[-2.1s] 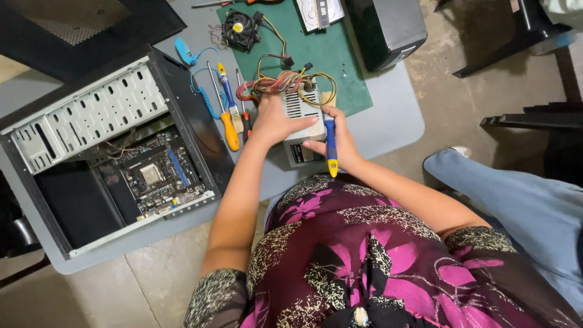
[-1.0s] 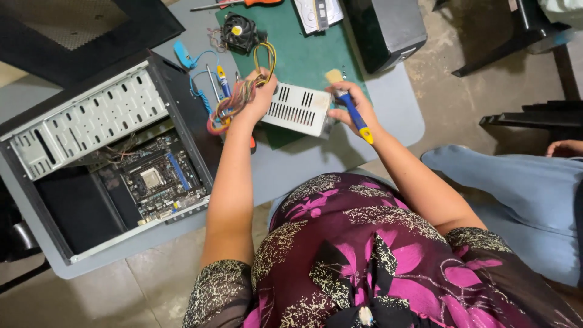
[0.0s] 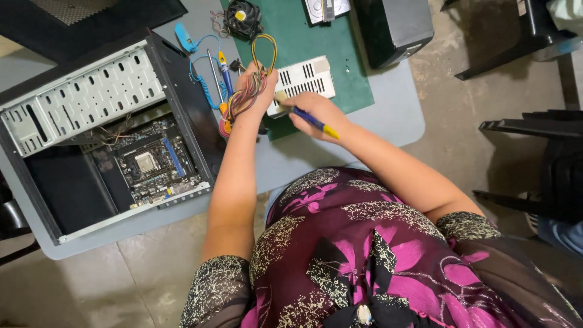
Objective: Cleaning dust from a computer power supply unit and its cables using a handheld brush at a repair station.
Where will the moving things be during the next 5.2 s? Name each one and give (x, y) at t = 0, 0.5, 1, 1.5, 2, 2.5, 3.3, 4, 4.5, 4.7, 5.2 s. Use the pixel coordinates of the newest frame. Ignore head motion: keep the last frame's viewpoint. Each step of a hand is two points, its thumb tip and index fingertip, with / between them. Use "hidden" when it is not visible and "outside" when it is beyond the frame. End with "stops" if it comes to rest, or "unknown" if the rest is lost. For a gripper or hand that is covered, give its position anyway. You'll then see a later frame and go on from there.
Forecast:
grey metal power supply unit: (302, 84) (315, 82) (316, 81) (322, 83) (316, 90) (315, 93) (322, 92) (327, 91) (328, 92) (330, 94) (329, 90)
blue and yellow handled brush: (306, 117) (324, 120) (351, 110) (342, 121) (352, 89) (349, 76) (332, 64) (344, 54) (353, 77) (355, 83) (347, 102)
multicoloured power supply cable bundle: (248, 93) (257, 107) (265, 113) (271, 114) (272, 117) (272, 113) (275, 113) (282, 110) (285, 108) (289, 106) (283, 106)
left hand: (271, 72)/(266, 79) (279, 79)/(276, 85) (285, 87)/(280, 87) (289, 88)/(286, 83) (292, 94)/(286, 84) (293, 92)/(287, 84) (298, 89)/(291, 85) (306, 87)/(297, 83) (310, 88)/(304, 84) (312, 90)/(306, 84) (307, 87)/(303, 83)
right hand: (293, 116)/(282, 105) (311, 110)/(305, 100) (322, 106)/(319, 109) (341, 97)/(332, 121) (339, 81)/(335, 73) (332, 78)/(324, 69) (319, 70)/(319, 69) (327, 60)/(326, 54) (348, 84)/(352, 80) (353, 97)/(364, 100) (338, 112)/(340, 111)

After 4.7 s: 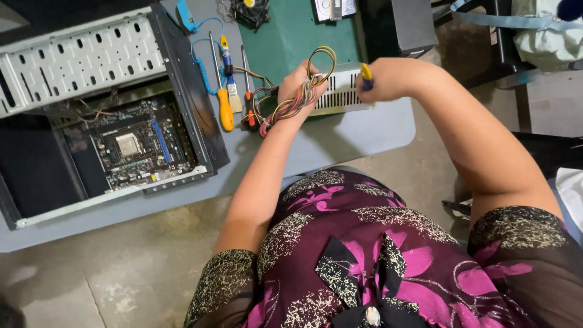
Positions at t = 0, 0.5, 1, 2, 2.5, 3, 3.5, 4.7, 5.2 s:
grey metal power supply unit: (339, 91) (339, 86) (340, 83) (340, 79) (338, 80) (335, 83) (336, 85) (324, 78) (317, 40)
blue and yellow handled brush: (367, 82) (356, 100) (342, 104) (347, 99) (346, 106) (375, 85) (387, 89) (398, 65) (363, 35)
multicoloured power supply cable bundle: (296, 98) (291, 98) (290, 96) (286, 92) (285, 94) (284, 96) (284, 95) (264, 98) (279, 100)
left hand: (322, 84)/(316, 78) (319, 81)/(314, 76) (316, 81)/(311, 76) (313, 77)/(310, 72) (314, 78)/(310, 74) (315, 78)/(309, 74) (314, 78)/(309, 74) (294, 76)/(292, 73) (293, 67)/(288, 59)
right hand: (363, 96)/(374, 99) (347, 109)/(347, 109) (331, 109)/(330, 111) (327, 94)/(327, 92) (335, 109)/(335, 109) (358, 86)/(359, 81) (362, 93)/(361, 93) (370, 60)/(366, 50) (344, 24)/(354, 20)

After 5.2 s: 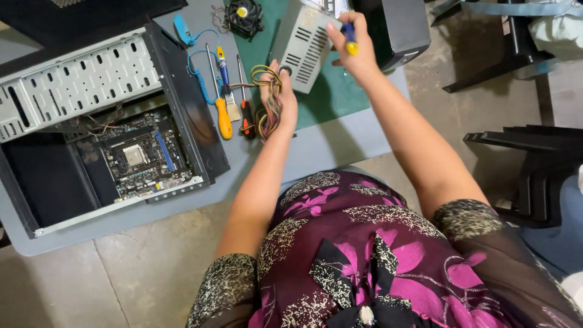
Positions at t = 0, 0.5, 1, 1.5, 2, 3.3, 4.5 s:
grey metal power supply unit: (305, 44) (301, 39) (296, 34) (295, 45) (294, 51) (294, 51) (290, 53)
blue and yellow handled brush: (349, 36) (331, 25) (325, 45) (325, 59) (332, 108) (331, 120) (308, 73)
multicoloured power supply cable bundle: (271, 105) (288, 111) (289, 121) (297, 126) (298, 133) (310, 130) (286, 149)
left hand: (282, 72)/(277, 64) (298, 83)/(290, 76) (310, 96)/(304, 90) (299, 133)/(295, 130) (279, 146)/(268, 137) (270, 116)/(270, 110) (287, 146)/(289, 140)
right hand: (328, 27)/(339, 22) (292, 32)/(333, 10) (290, 60)/(320, 37) (293, 72)/(321, 51) (308, 109)/(330, 98) (310, 131)/(323, 112) (291, 93)/(301, 60)

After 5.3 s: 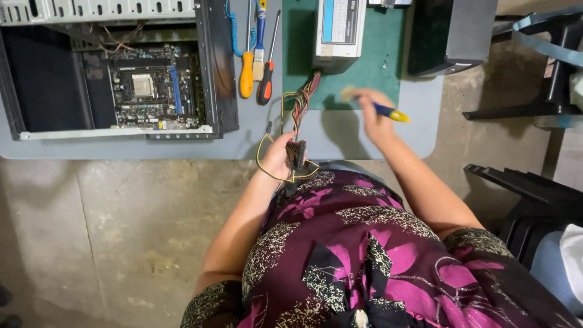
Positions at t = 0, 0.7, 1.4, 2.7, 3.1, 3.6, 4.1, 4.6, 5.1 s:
blue and yellow handled brush: (377, 108) (347, 92) (347, 90) (342, 91) (352, 87) (346, 94) (345, 89) (331, 87) (315, 82)
multicoloured power supply cable bundle: (296, 132) (293, 130) (291, 129) (295, 127) (302, 127) (301, 121) stops
left hand: (296, 131)/(300, 138) (293, 137)/(301, 135) (292, 136)/(300, 134) (299, 145)/(289, 130) (295, 153)/(298, 122) (288, 148)/(295, 120) (288, 150)/(295, 122) (288, 147)/(294, 127) (290, 145)/(296, 126)
right hand: (362, 96)/(353, 94) (336, 87)/(334, 83) (333, 86)/(335, 82) (329, 93)/(325, 86) (343, 87)/(339, 78) (331, 96)/(325, 87) (336, 87)/(333, 78) (323, 90)/(326, 85) (306, 90)/(308, 87)

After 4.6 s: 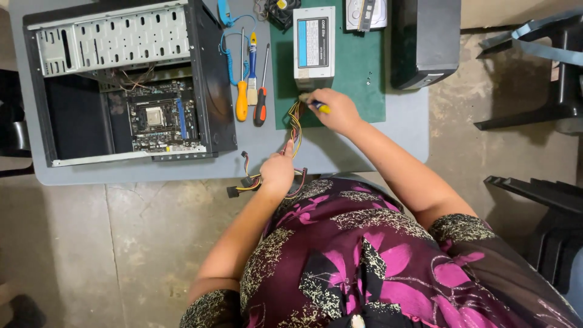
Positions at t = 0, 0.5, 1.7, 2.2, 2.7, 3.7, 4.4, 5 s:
blue and yellow handled brush: (315, 104) (299, 100) (322, 109) (330, 111) (352, 116) (334, 139) (338, 160) (320, 164)
multicoloured power supply cable bundle: (293, 137) (295, 137) (294, 138) (297, 138) (295, 145) (282, 152) (291, 153) (293, 150)
left hand: (283, 162)/(288, 143) (284, 161)/(290, 142) (285, 167)/(291, 144) (290, 169)/(294, 144) (304, 159)/(305, 146) (286, 158)/(299, 155) (294, 157)/(299, 161) (295, 157)/(300, 159)
right hand: (309, 107)/(311, 102) (291, 108)/(293, 106) (314, 110)/(314, 108) (328, 112)/(323, 111) (347, 112)/(348, 114) (325, 137)/(329, 132) (323, 158)/(324, 159) (307, 163)/(308, 161)

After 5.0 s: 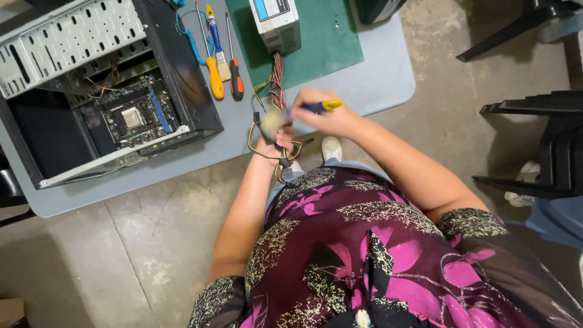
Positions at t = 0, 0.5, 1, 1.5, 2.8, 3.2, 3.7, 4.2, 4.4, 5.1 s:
blue and yellow handled brush: (304, 110) (292, 96) (287, 102) (286, 105) (316, 75) (316, 118) (327, 96) (354, 85) (337, 74) (295, 66)
multicoloured power supply cable bundle: (277, 113) (277, 115) (275, 114) (275, 115) (267, 116) (272, 108) (275, 108) (272, 105) (272, 105) (276, 100)
left hand: (281, 119)/(287, 120) (286, 120)/(288, 121) (283, 117)/(284, 122) (281, 118)/(286, 119) (266, 114)/(287, 110) (275, 99)/(276, 109) (275, 98)/(276, 108) (274, 94)/(274, 104) (273, 91)/(274, 102) (278, 96)/(287, 102)
right hand: (291, 112)/(292, 110) (288, 108)/(285, 102) (276, 120)/(283, 122) (275, 121)/(282, 119) (305, 65)/(309, 76) (306, 117)/(299, 115) (314, 91)/(310, 90) (347, 74)/(344, 79) (332, 79)/(328, 72) (292, 80)/(290, 67)

